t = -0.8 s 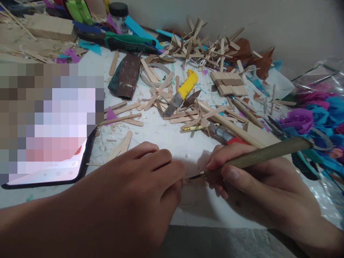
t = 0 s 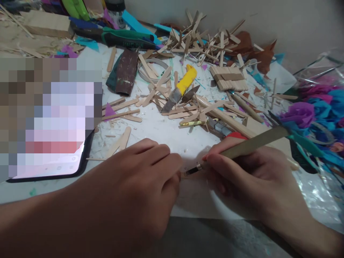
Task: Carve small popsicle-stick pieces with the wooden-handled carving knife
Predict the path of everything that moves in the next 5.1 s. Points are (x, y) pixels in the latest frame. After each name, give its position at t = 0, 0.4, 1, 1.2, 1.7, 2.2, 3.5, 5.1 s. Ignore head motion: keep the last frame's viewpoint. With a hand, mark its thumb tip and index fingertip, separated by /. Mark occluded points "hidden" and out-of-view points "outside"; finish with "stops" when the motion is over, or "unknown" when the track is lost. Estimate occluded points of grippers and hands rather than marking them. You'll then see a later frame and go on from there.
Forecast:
wooden-handled carving knife: (238, 150) (241, 151) (253, 152) (249, 155) (240, 148) (253, 162) hidden (230, 165)
wooden popsicle stick: (184, 176) (185, 175) (183, 175) (184, 175) (184, 175) (184, 175) (179, 165) (180, 167)
left hand: (169, 178)/(169, 190) (173, 179)/(171, 192) (170, 178)/(166, 195) (169, 180)/(168, 193) (169, 179)/(167, 192) (171, 181)/(168, 190) (174, 171)/(171, 173) (165, 168)/(170, 173)
right hand: (203, 152)/(209, 169) (210, 154)/(208, 165) (204, 160)/(206, 170) (197, 153)/(212, 172) (206, 145)/(209, 168) (204, 162)/(213, 179) unknown

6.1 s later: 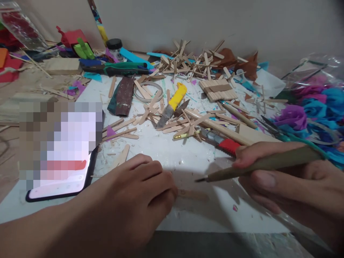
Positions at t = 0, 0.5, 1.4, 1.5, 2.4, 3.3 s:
wooden-handled carving knife: (257, 165) (259, 180) (232, 171) (229, 170) (252, 187) (181, 155)
left hand: (168, 193)/(169, 201) (170, 194)/(167, 207) (164, 201)/(171, 206) (165, 200)/(172, 203) (181, 204)/(180, 197) (165, 184)/(162, 204)
right hand: (244, 172)/(231, 171) (206, 182)/(205, 190) (191, 172)/(213, 206) (188, 173)/(214, 207) (197, 200)/(198, 205) (161, 191)/(202, 192)

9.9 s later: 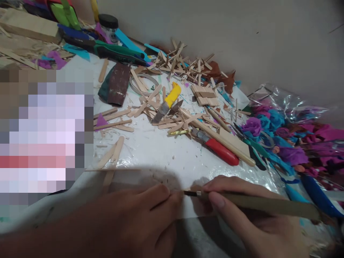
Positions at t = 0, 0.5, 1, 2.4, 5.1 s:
wooden-handled carving knife: (253, 203) (249, 211) (248, 226) (234, 189) hidden
left hand: (181, 226)/(173, 227) (175, 228)/(173, 225) (173, 217)/(170, 227) (175, 228)/(173, 232) (171, 223)/(178, 224)
right hand: (204, 189)/(202, 192) (204, 192)/(196, 193) (196, 202)/(184, 203) (194, 185)/(194, 190) unknown

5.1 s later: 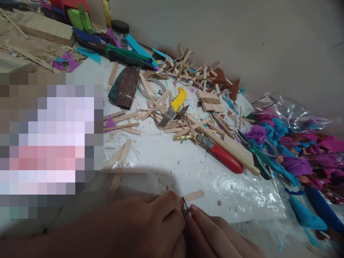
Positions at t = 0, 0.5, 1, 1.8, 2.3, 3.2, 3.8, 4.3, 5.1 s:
wooden-handled carving knife: hidden hidden hidden (229, 183) (226, 186) (230, 184) (233, 184) (248, 179) (234, 190)
wooden popsicle stick: (184, 199) (185, 198) (186, 199) (184, 199) (183, 204) (183, 202) (183, 205) (188, 210) (180, 192)
left hand: (176, 230)/(181, 232) (179, 228)/(175, 234) (182, 226)/(171, 236) (177, 227)/(173, 236) (179, 238)/(179, 231) (181, 231)/(171, 231) (185, 235)/(187, 213) (181, 228)/(186, 204) (183, 223)/(196, 199)

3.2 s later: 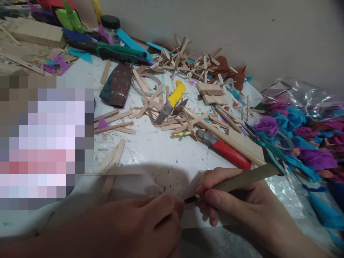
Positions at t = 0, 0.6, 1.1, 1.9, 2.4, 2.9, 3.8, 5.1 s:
wooden-handled carving knife: (233, 183) (237, 183) (254, 178) (239, 190) (232, 195) (232, 197) (230, 200) (225, 204)
wooden popsicle stick: (182, 203) (183, 205) (188, 211) (180, 191) (184, 191) stops
left hand: (180, 234)/(171, 233) (185, 237)/(187, 214) (181, 230)/(186, 204) (183, 224)/(197, 198) (176, 226)/(186, 203) (180, 245)/(186, 207) (186, 243)/(186, 202) (191, 255)/(189, 206)
right hand: (203, 188)/(200, 192) (208, 191)/(207, 200) (239, 176)/(214, 164) unknown

